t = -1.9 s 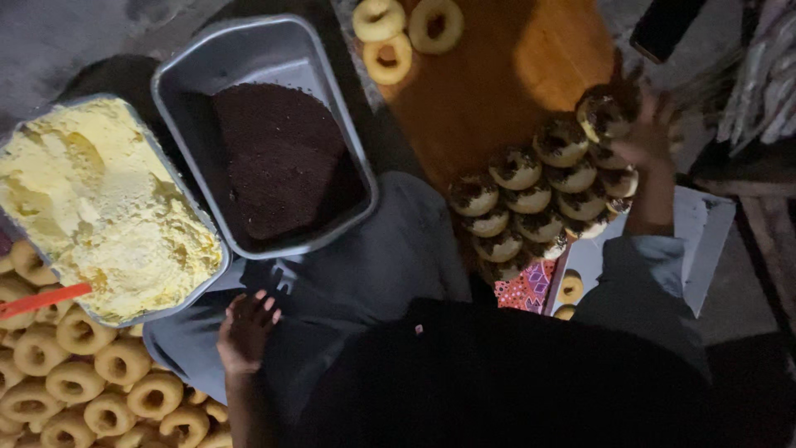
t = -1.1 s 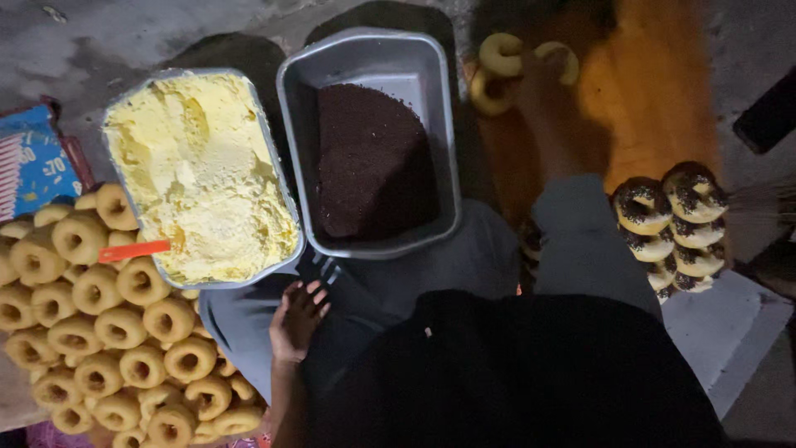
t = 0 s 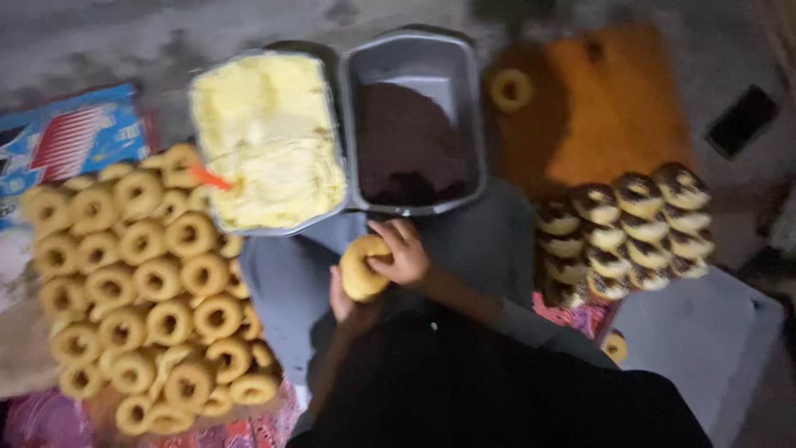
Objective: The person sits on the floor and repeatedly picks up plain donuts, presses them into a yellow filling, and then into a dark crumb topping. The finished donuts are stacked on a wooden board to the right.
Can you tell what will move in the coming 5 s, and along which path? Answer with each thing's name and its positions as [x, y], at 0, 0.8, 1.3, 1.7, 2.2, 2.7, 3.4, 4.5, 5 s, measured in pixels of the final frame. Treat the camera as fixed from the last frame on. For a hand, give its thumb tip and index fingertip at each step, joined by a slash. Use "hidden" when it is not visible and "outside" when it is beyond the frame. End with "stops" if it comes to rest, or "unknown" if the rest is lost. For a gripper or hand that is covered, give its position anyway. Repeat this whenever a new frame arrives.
ring donut: [368, 261] [282, 168] [272, 193] [271, 194] [279, 253] [293, 278] [409, 166] [578, 172] [567, 176]
ring donut: [358, 280] [302, 266] [301, 260] [297, 259] [298, 264] [290, 265] [312, 284] [308, 279] [314, 281]
left hand: [331, 269]/[363, 253] [268, 289]/[280, 268] [268, 283]/[276, 262] [272, 286]/[276, 262] [259, 286]/[276, 259] [255, 288]/[273, 260] [271, 294]/[295, 279] [273, 285]/[295, 266] [279, 281]/[307, 263]
right hand: [370, 261]/[372, 227] [278, 190]/[261, 180] [271, 217]/[252, 211] [272, 223]/[253, 215] [296, 277]/[268, 260] [316, 302]/[286, 290] [407, 162]/[405, 145] [589, 160]/[599, 152] [565, 176]/[564, 167]

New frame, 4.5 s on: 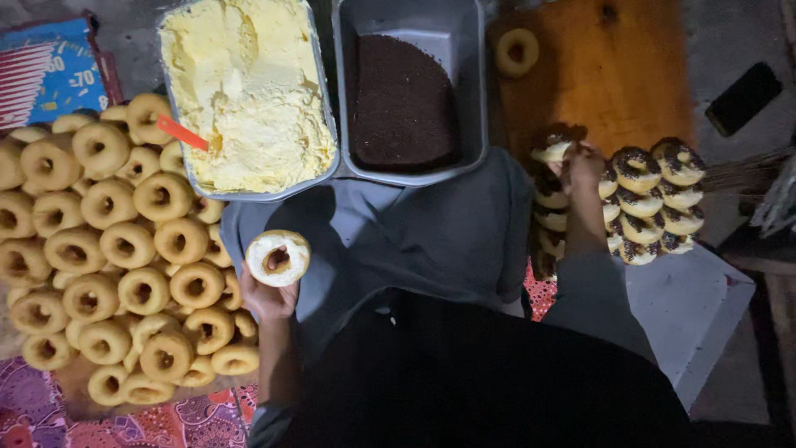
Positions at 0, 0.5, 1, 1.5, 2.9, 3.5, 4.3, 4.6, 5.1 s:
ring donut: [556, 153] [546, 159] [541, 173] stops
ring donut: [277, 258] [284, 260] [377, 154] [389, 130] [535, 143] stops
ring donut: [516, 52] [516, 52] [516, 52] [516, 52] [516, 52] [516, 52] [488, 55] [524, 57] [333, 261]
left hand: [239, 264]/[263, 244] [247, 260]/[277, 241] [284, 250]/[304, 238] [267, 260]/[288, 243] [280, 249]/[299, 239] [279, 249]/[298, 240] [271, 254]/[290, 236] [275, 253]/[295, 236] [311, 269]/[319, 250]
right hand: [568, 142]/[579, 135] [544, 158]/[545, 148] [394, 162]/[391, 150] [406, 137]/[399, 123] [518, 176]/[562, 143] [519, 168]/[563, 126] [492, 66]/[497, 70] [515, 66]/[529, 69] [332, 252]/[321, 237]

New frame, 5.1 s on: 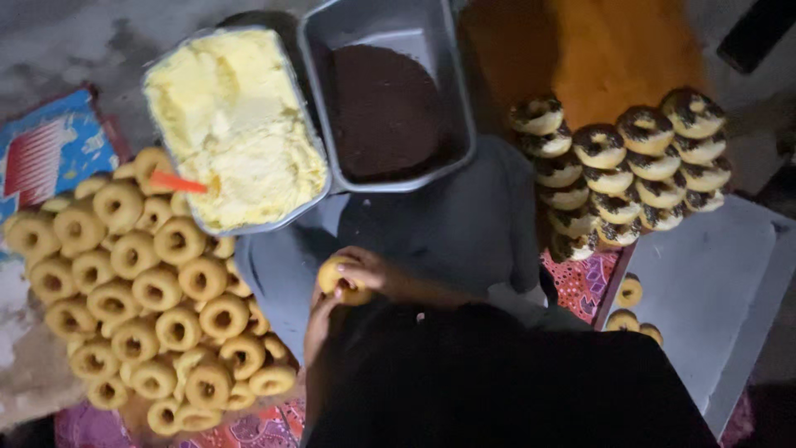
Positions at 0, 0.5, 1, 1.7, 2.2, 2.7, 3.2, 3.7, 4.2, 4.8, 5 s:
ring donut: [345, 279] [306, 310] [249, 336] [233, 217] [231, 189] [229, 192] [228, 214] [247, 238] [243, 342] [284, 313] [279, 315]
ring donut: [208, 387] [208, 387] [205, 403] [257, 341] [212, 292] [244, 291] [252, 297] [265, 311] [251, 328] [240, 361] [241, 360]
left hand: [328, 287]/[335, 266] [283, 341]/[286, 328] [219, 393]/[209, 418] [237, 333]/[255, 302] [214, 281]/[219, 271] [245, 286]/[256, 265] [236, 305]/[249, 272] [244, 316]/[256, 282] [241, 323]/[256, 289] [278, 356]/[269, 330] [283, 352]/[266, 321]
right hand: [343, 270]/[333, 255] [329, 292]/[311, 283] [275, 322]/[255, 307] [263, 242]/[238, 231] [247, 200]/[224, 188] [246, 203]/[222, 193] [246, 238]/[219, 226] [256, 257]/[229, 241] [286, 326]/[241, 323] [300, 292]/[279, 288] [296, 298]/[275, 292]

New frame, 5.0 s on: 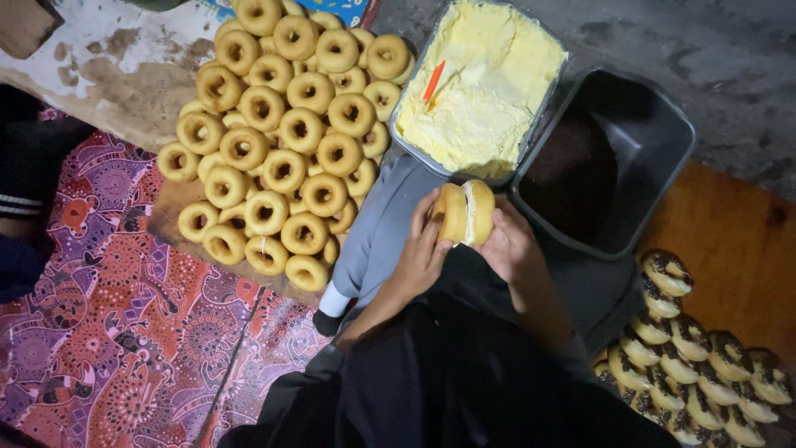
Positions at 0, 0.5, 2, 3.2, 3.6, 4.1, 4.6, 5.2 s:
ring donut: [479, 212] [489, 217] [685, 292] [709, 323] stops
ring donut: [454, 213] [443, 225] [435, 228] [510, 277] [558, 205] [604, 239] [736, 308] [718, 296]
left hand: [453, 238]/[450, 209] [419, 225]/[442, 215] [414, 216]/[431, 216] [490, 248]/[498, 253] [432, 223]/[451, 226] [423, 222]/[441, 222] [398, 207]/[427, 208] [401, 207]/[434, 209]
right hand: [499, 212]/[479, 197] [471, 240]/[488, 205] [684, 314]/[690, 300] [550, 271]/[537, 257] [553, 201]/[558, 192] [633, 254]/[625, 238] [753, 325]/[761, 326] [729, 308]/[741, 311]

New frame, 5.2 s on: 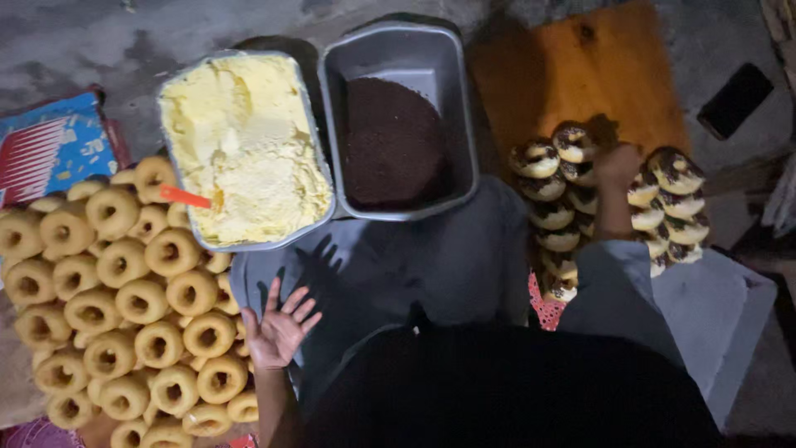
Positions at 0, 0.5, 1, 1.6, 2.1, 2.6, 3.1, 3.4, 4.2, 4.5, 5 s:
ring donut: [165, 440] [165, 440] [165, 440] [165, 440] [165, 440] [165, 440] [179, 431] outside [203, 270] [216, 300] [243, 287]
ring donut: [206, 419] [206, 419] [206, 419] [206, 419] [206, 419] [206, 419] [191, 418] [183, 444] [292, 199] [222, 190] [201, 282]
left hand: [240, 311]/[278, 280] [236, 312]/[276, 281] [249, 315]/[278, 286] [212, 432]/[208, 438] [205, 391]/[197, 399] outside [198, 410]/[178, 423] [197, 417]/[186, 428] [213, 262]/[215, 246] [218, 296]/[217, 280] [216, 281]/[240, 255]
right hand: [591, 143]/[602, 138] [559, 163]/[601, 130] [467, 188]/[488, 163] [347, 281]/[330, 268] [341, 270]/[327, 258] [350, 254]/[338, 238] [351, 253]/[341, 236] [323, 280]/[310, 260] [313, 205]/[303, 184] [246, 194]/[221, 182] [251, 264]/[225, 261]

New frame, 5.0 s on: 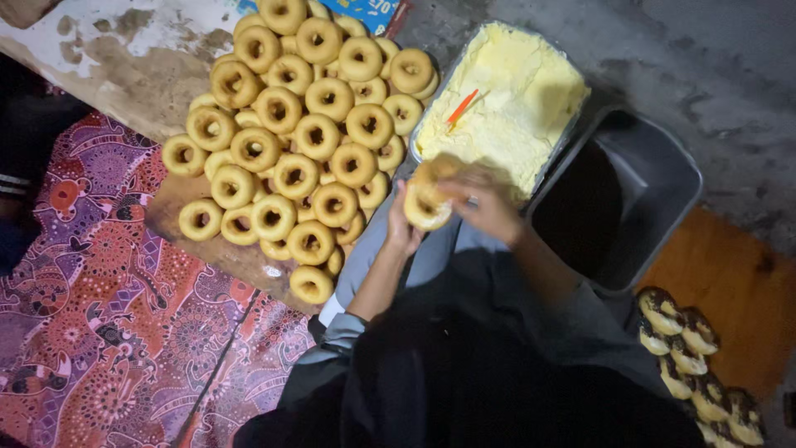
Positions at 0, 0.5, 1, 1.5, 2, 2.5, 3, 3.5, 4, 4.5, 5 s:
ring donut: [425, 208] [428, 209] [430, 214] [428, 221] [449, 222] [503, 237] [500, 253] [487, 231] [425, 241] [426, 239] [503, 254]
ring donut: [438, 182] [488, 146] [496, 160] [478, 181] [481, 226] [535, 243] [552, 245] [574, 243] [588, 197] [593, 240] [726, 384]
left hand: [398, 185]/[428, 185] [395, 189]/[429, 189] [394, 196]/[434, 193] [396, 198]/[434, 196] [425, 202]/[456, 201] [477, 222]/[498, 218] [471, 225]/[498, 224] [446, 213]/[472, 209] [386, 228]/[415, 226] [383, 228]/[411, 224] [455, 227]/[476, 229]
right hand: [456, 200]/[447, 182] [469, 177]/[463, 158] [475, 179]/[474, 160] [460, 200]/[461, 176] [474, 239]/[487, 214] [511, 266]/[528, 234] [527, 263]/[542, 239] [508, 272]/[525, 239] [578, 203]/[585, 189] [611, 255]/[608, 239] [725, 408]/[745, 410]

